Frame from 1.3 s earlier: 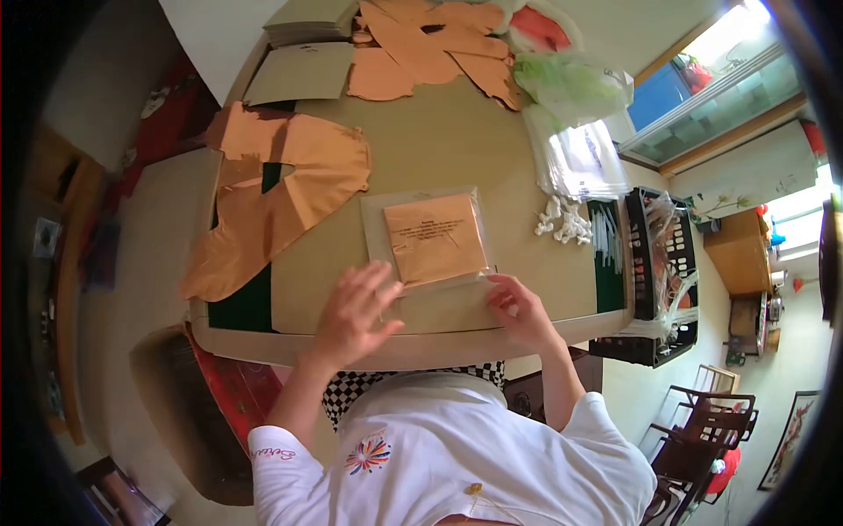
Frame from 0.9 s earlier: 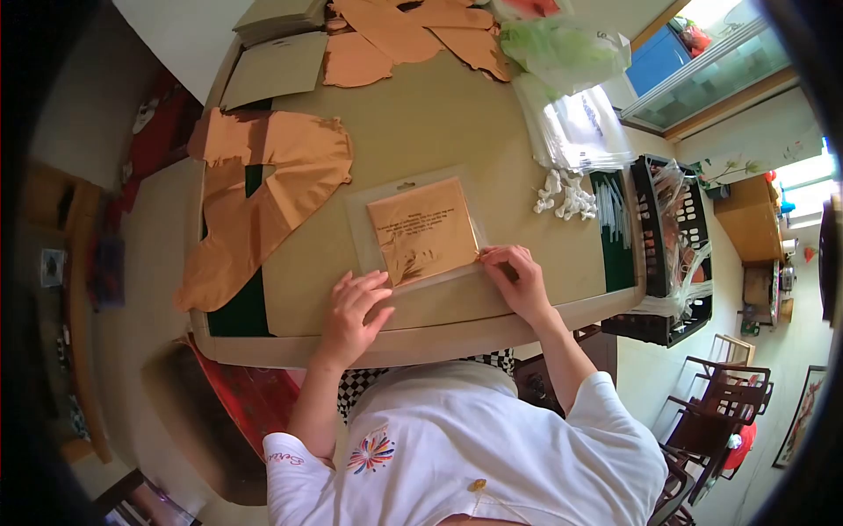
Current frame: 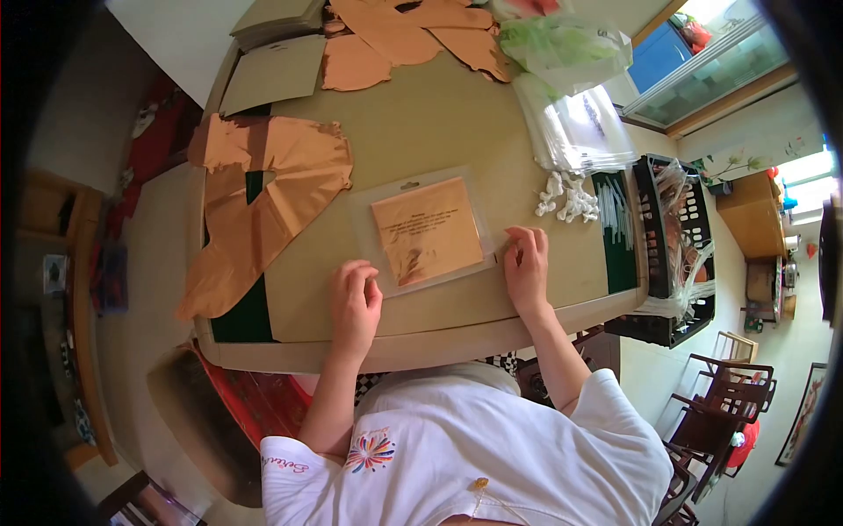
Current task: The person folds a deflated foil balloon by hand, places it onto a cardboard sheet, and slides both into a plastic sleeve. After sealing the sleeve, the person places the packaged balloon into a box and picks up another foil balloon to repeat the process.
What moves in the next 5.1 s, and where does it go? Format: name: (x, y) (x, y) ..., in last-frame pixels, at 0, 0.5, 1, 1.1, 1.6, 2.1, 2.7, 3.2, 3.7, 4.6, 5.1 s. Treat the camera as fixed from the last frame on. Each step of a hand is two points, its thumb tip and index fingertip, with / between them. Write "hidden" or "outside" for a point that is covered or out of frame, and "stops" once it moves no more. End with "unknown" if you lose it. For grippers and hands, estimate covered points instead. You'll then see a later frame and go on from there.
packaged copper balloon in clear plastic sleeve: (424, 231) (424, 231) (421, 233) (422, 233) (352, 273) (168, 412) (205, 400) (202, 396) (202, 419) hidden hidden
left hand: (371, 284)/(372, 273) (373, 285)/(378, 273) (425, 180)/(415, 180) (428, 183)/(418, 185) (335, 285)/(335, 264) (161, 420)/(165, 414) (200, 408)/(204, 403) (199, 404)/(202, 398) (220, 412)/(224, 408) (227, 406)/(231, 407) (314, 231)/(313, 219)
right hand: (506, 250)/(504, 234) (485, 285)/(481, 254) (495, 283)/(494, 252) (503, 282)/(506, 249) (516, 277)/(515, 255) (509, 274)/(499, 258) (509, 275)/(499, 260) (507, 277)/(497, 262) (506, 278)/(494, 264) (498, 278)/(486, 263) (380, 200)/(364, 187)

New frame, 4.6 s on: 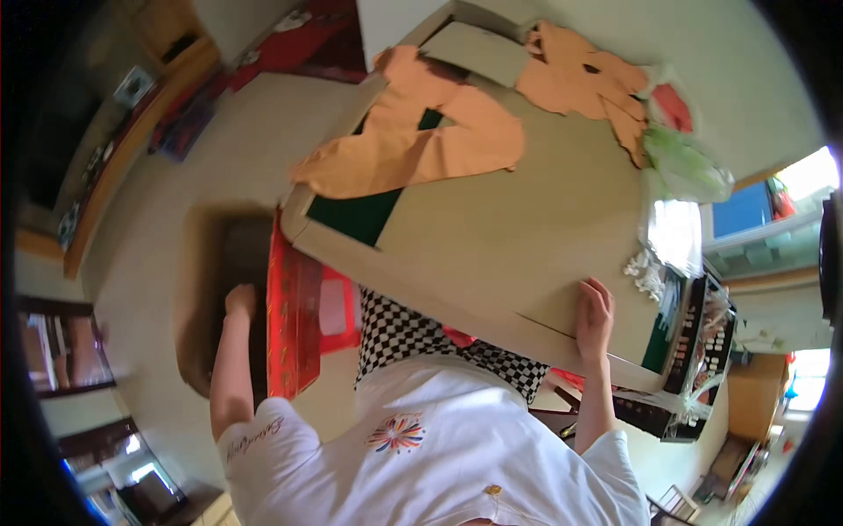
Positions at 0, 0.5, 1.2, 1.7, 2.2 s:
deflated copper foil number balloon: (415, 145) (415, 145) (415, 148) (419, 146) (392, 128)
left hand: (246, 291)/(248, 296) (481, 182)/(484, 173) (499, 176)/(500, 157) (489, 157)/(484, 156) (400, 100)/(397, 99)
right hand: (586, 300)/(584, 284) (533, 194)/(528, 177) (501, 97)/(498, 83) (527, 135)/(521, 119) (503, 165)/(503, 151)

